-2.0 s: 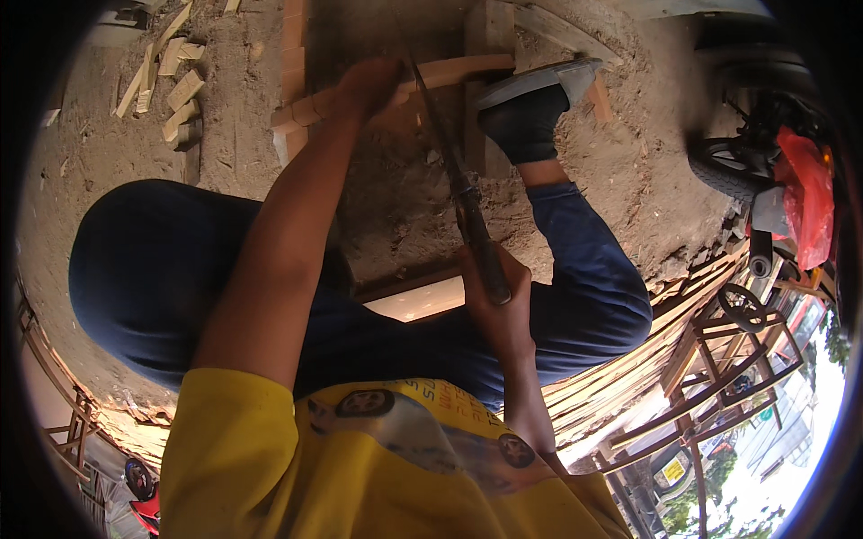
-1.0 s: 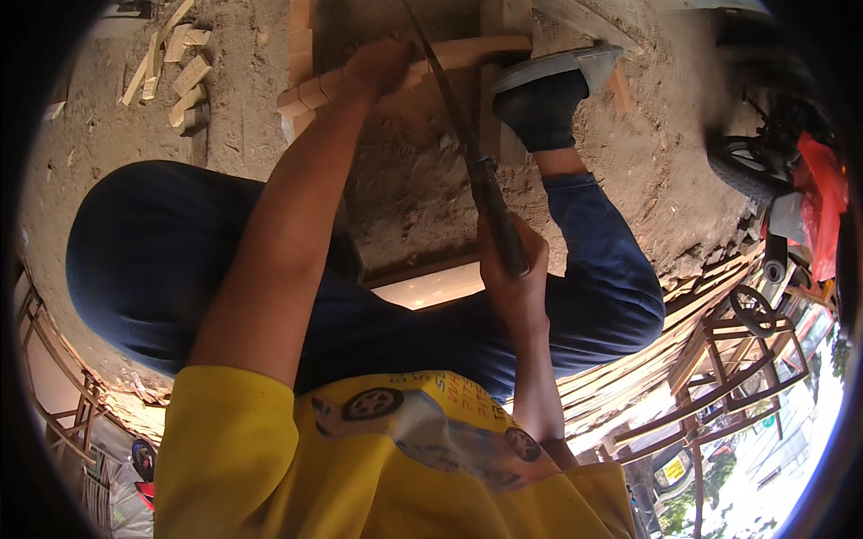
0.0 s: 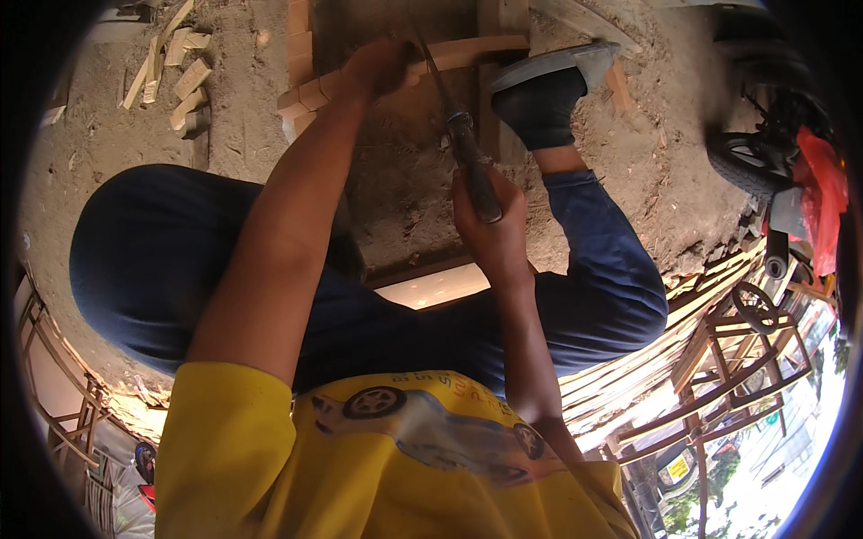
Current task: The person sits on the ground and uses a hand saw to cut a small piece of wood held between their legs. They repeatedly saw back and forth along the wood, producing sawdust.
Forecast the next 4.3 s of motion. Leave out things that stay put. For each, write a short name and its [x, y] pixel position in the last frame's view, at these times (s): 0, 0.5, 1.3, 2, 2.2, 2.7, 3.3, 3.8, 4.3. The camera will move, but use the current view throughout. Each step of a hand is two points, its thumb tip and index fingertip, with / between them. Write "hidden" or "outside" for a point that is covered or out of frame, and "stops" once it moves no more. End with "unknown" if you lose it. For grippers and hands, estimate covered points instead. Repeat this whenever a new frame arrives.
hand saw with dark handle: [454, 116] [468, 148] [462, 167] [444, 112] [467, 181] [457, 141] [461, 105] [462, 111] [458, 112]
right hand: [464, 194]/[464, 201] [472, 221]/[475, 233] [465, 245]/[470, 257] [449, 193]/[456, 197] [470, 262]/[477, 270] [458, 215]/[463, 226] [478, 169]/[476, 185] [470, 181]/[471, 188] [467, 180]/[466, 185]

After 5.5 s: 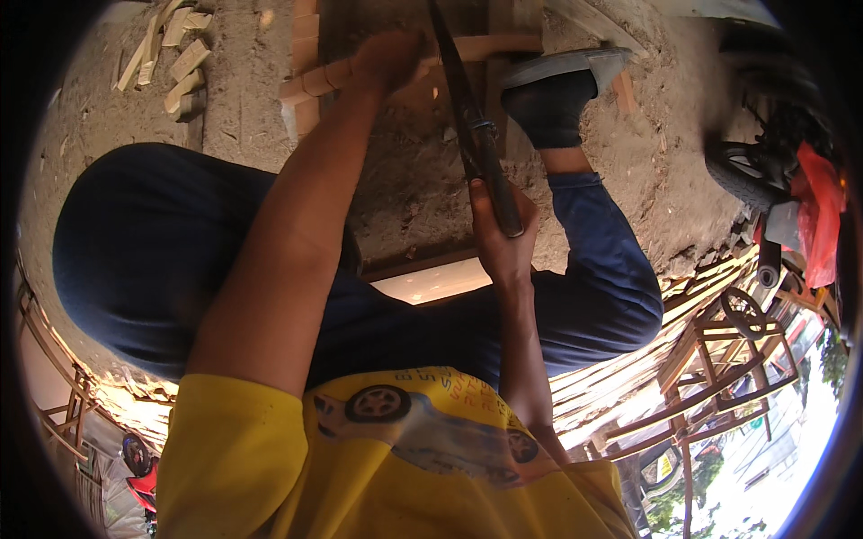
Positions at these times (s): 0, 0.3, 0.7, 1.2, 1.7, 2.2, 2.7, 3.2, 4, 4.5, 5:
hand saw with dark handle: [471, 115] [472, 110] [460, 93] [452, 124] [457, 146] [445, 113] [433, 78] [439, 111] [439, 96] [477, 179] [479, 168]
left hand: [419, 61]/[416, 42] [419, 59]/[418, 40] [420, 60]/[416, 42] [418, 54]/[415, 42] [410, 56]/[408, 49] [406, 54]/[402, 49] [400, 53]/[396, 47] [402, 58]/[399, 44] [411, 60]/[402, 49] [421, 64]/[412, 51] [419, 61]/[420, 45]
right hand: [473, 184]/[473, 193] [477, 184]/[475, 185] [460, 159]/[460, 168] [450, 204]/[454, 192] [452, 251]/[461, 226] [435, 202]/[446, 190] [428, 166]/[437, 155] [430, 200]/[441, 189] [431, 182]/[442, 177] [477, 240]/[481, 251] [478, 247]/[480, 257]

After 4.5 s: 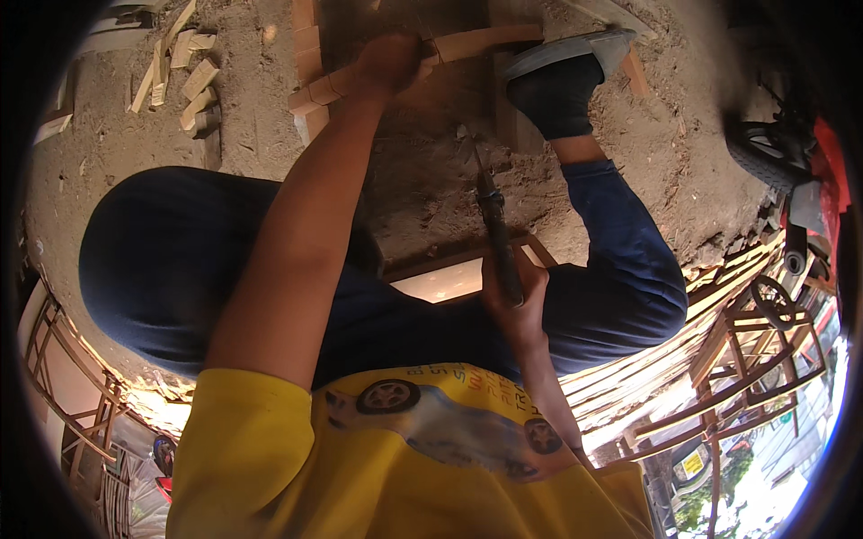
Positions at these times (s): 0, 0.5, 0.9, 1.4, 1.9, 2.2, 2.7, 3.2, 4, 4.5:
hand saw with dark handle: [481, 172] [480, 161] [480, 162] [455, 85] [442, 77] [450, 78] [454, 79] [485, 167] [494, 194] [506, 216]
left hand: [421, 63]/[410, 52] [419, 61]/[417, 44] [409, 59]/[406, 43] [399, 54]/[401, 39] [392, 62]/[377, 38] [401, 62]/[396, 40] [413, 59]/[415, 51] [403, 52]/[403, 47] [410, 60]/[405, 53] [425, 55]/[403, 44]
right hand: [485, 233]/[491, 245] [486, 241]/[490, 251] [491, 251]/[495, 259] [462, 144]/[467, 137] [441, 142]/[448, 145] [453, 141]/[457, 151] [470, 141]/[470, 152] [496, 251]/[503, 261] [507, 270]/[512, 282] [521, 309]/[524, 320]

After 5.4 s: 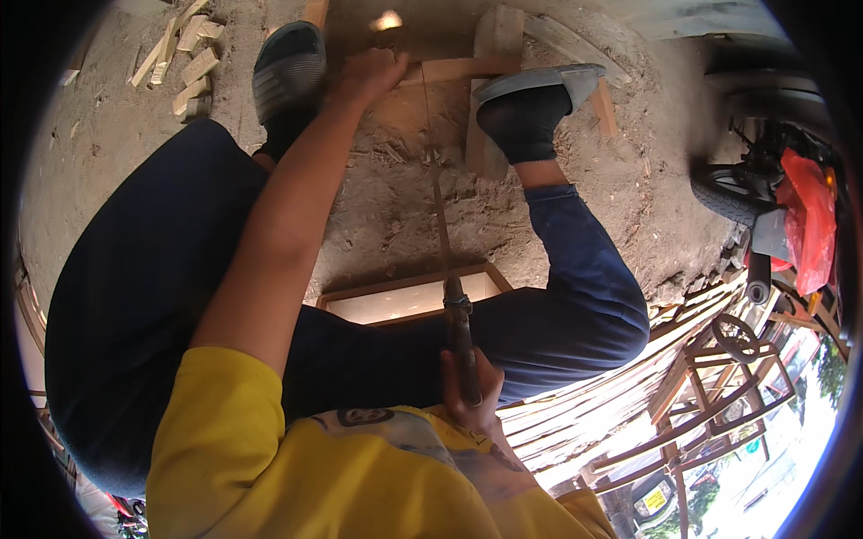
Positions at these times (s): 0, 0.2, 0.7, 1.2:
hand saw with dark handle: [446, 256] [451, 251] [469, 251] [495, 170]
right hand: [448, 353]/[451, 361] [465, 352]/[470, 363] [489, 352]/[492, 354] [493, 262]/[492, 263]

